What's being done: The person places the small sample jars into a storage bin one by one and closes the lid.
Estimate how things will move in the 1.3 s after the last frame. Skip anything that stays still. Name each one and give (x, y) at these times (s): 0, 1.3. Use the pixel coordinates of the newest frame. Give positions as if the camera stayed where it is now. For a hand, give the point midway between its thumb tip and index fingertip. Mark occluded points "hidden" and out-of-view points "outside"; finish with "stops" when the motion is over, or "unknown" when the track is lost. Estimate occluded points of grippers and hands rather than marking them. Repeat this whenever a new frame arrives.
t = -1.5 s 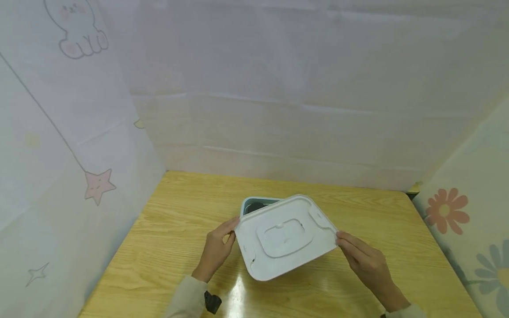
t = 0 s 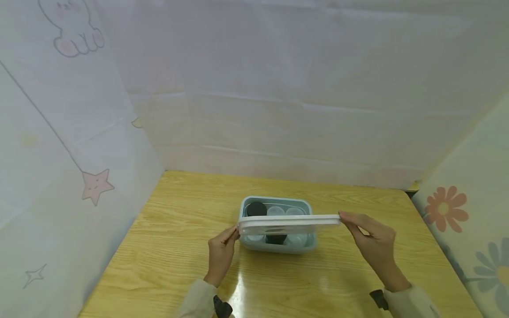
white plastic bin lid: (288, 223) (280, 215)
right hand: (348, 220) (321, 188)

